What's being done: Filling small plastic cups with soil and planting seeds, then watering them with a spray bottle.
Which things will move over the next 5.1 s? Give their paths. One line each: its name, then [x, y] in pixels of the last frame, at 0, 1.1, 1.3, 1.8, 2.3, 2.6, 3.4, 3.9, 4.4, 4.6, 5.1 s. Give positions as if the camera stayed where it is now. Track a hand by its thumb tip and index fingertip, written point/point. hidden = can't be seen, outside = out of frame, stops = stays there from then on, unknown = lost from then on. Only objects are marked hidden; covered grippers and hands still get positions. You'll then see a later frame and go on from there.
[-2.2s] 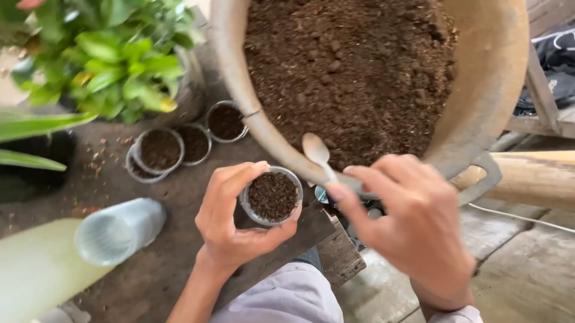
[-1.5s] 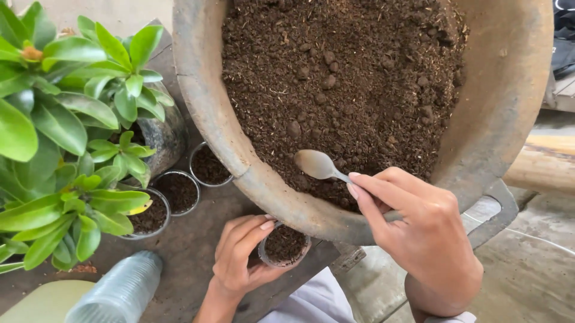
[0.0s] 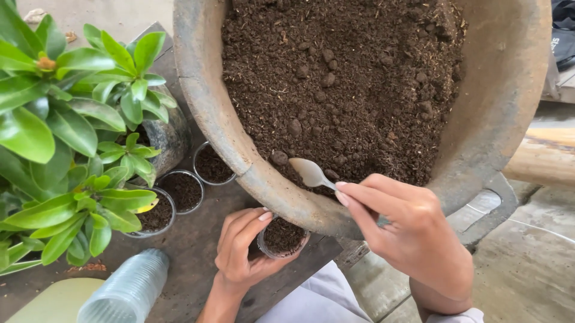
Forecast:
soil-stained white plastic spoon: [321, 179] [325, 243] [311, 255] [309, 272] [337, 251] [353, 195] [324, 182] [357, 178] [341, 189] [351, 173] [343, 189]
small clear plastic cup of soil: [283, 235] [276, 249] [278, 248] [279, 250] [281, 248] [283, 242] stops
left hand: [306, 239]/[268, 220] [295, 258]/[258, 230] [299, 253]/[252, 224] [301, 257]/[252, 225] [301, 254]/[249, 225] [304, 247]/[250, 220] stops
right hand: [343, 198]/[337, 191] [358, 259]/[358, 259] [339, 274]/[337, 272] [346, 305]/[340, 298] [374, 277]/[375, 282] [375, 214]/[376, 213] [345, 195]/[342, 193] [384, 194]/[380, 197] [363, 205]/[357, 203] [368, 190]/[365, 186] [366, 200]/[364, 198]

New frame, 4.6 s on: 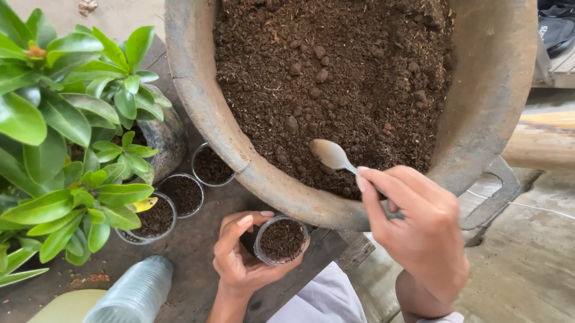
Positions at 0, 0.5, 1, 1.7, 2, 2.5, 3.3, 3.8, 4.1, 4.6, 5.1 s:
soil-stained white plastic spoon: [344, 163] [340, 180] [344, 183] [317, 242] [314, 246] [319, 249] [360, 213] [352, 188] [340, 174] [327, 165] [314, 170]
left hand: [305, 246]/[246, 220] [304, 244]/[247, 221] [303, 244]/[246, 222] [298, 250]/[249, 224] [299, 249]/[247, 222] [300, 251]/[246, 220] [305, 245]/[252, 217] [309, 246]/[252, 215] [312, 243]/[258, 218] [313, 243]/[255, 216] [310, 243]/[253, 218]
right hand: [363, 178]/[359, 175] [362, 189]/[359, 188] [370, 191]/[365, 191] [343, 261]/[343, 259] [349, 274]/[347, 271] [348, 278]/[348, 272] [389, 235]/[398, 238] [374, 207]/[376, 204] [359, 192]/[357, 186] [346, 179]/[342, 174] [335, 181]/[330, 178]

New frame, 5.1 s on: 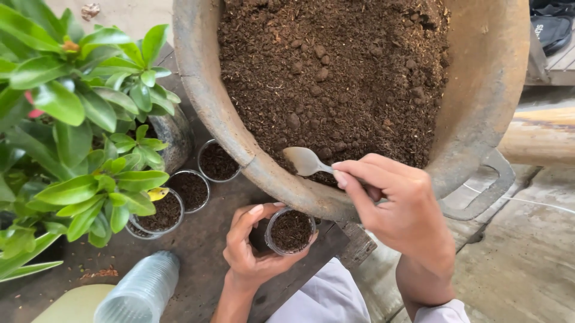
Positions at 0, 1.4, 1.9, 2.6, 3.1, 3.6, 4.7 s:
soil-stained white plastic spoon: [317, 166] [325, 230] [381, 176] [351, 162] stops
small clear plastic cup of soil: [290, 231] [289, 229] [288, 229] [244, 258] [241, 284] outside outside
spray bottle with yellow nozzle: [65, 307] [65, 307] [65, 307] [65, 307] [65, 307] [65, 307] [394, 193]
left hand: [314, 237]/[258, 211] [311, 239]/[251, 214] [311, 241]/[251, 219] [264, 276]/[213, 259] [265, 305]/[212, 288] outside outside
right hand: [338, 175]/[333, 172] [350, 277]/[349, 271] [402, 211]/[404, 213] [404, 279]/[398, 274] [312, 279]/[302, 278] outside [381, 170]/[364, 147]

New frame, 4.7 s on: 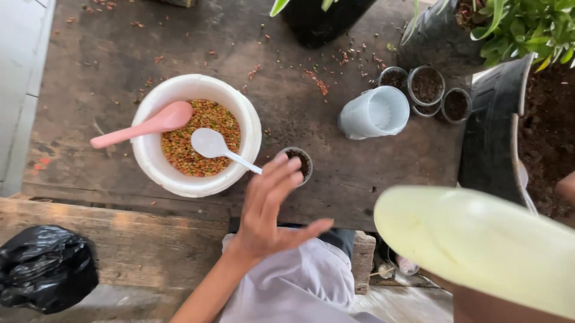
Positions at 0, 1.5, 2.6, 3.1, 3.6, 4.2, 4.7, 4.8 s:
small clear plastic cup of soil: [296, 166] [296, 166] [296, 166] [293, 179] [298, 200] [291, 205] [344, 208] [361, 205]
spray bottle with yellow nozzle: [485, 247] [362, 251] [430, 234] [423, 239] [376, 184] [328, 126] [279, 117] [279, 117]
left hand: [334, 225]/[301, 179] [348, 285]/[363, 212] [313, 190]/[282, 164] [309, 185]/[280, 161] [308, 208]/[284, 181] [299, 214]/[276, 187] [353, 218]/[342, 187] [369, 216]/[362, 185]
right hand: [573, 201]/[549, 185] [324, 196]/[320, 204] [522, 263]/[493, 203] [428, 248]/[468, 208] unknown

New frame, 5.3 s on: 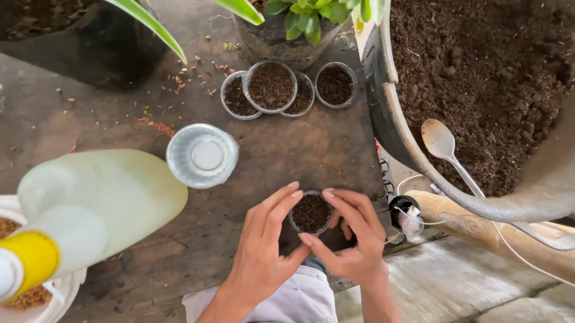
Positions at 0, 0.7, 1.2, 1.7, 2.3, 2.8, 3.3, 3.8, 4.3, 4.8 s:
small clear plastic cup of soil: [311, 213] [328, 150] [328, 100] [321, 104] [325, 84] stops
stack of empty clear plastic cups: [203, 156] [203, 156] [203, 156] [203, 156] [203, 156] [203, 156] [203, 156] [203, 156] [203, 156] [215, 165]
left hand: [309, 234]/[299, 197] [315, 226]/[297, 186] [313, 209]/[297, 177] [312, 212]/[298, 179] [310, 207]/[296, 172] [301, 215]/[296, 180] [280, 217]/[269, 193] [271, 219]/[259, 191] [219, 261]/[204, 239] [247, 227]/[160, 195]
right hand: [305, 232]/[326, 197] [322, 171]/[349, 128] [319, 127]/[363, 87] [316, 128]/[337, 119] [313, 158]/[354, 113] [305, 186]/[303, 170] [310, 191]/[304, 179] [293, 198]/[287, 191] [282, 197]/[277, 188] [183, 195]/[181, 140]

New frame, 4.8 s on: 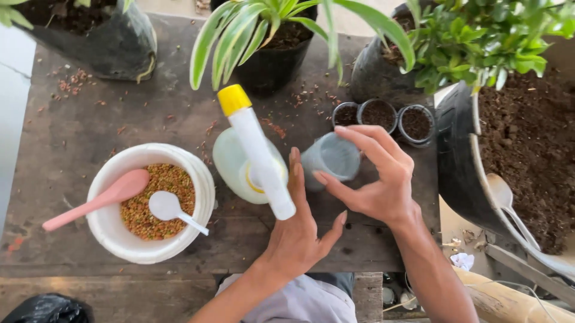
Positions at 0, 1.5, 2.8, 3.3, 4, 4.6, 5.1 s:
stack of empty clear plastic cups: [331, 160] [336, 197] [334, 194] [340, 202] [350, 216] [351, 220] [351, 211]
left hand: [344, 213]/[301, 166] [344, 175]/[349, 186] [340, 170]/[346, 188] [347, 190]/[343, 197] [359, 217]/[364, 206] [363, 223]/[364, 211] [357, 214]/[364, 191]
right hand: [318, 171]/[337, 130] [366, 177]/[364, 187] [365, 169]/[364, 181] [370, 186]/[350, 155] [364, 184]/[361, 189] [356, 179]/[367, 200] [390, 162]/[376, 181]

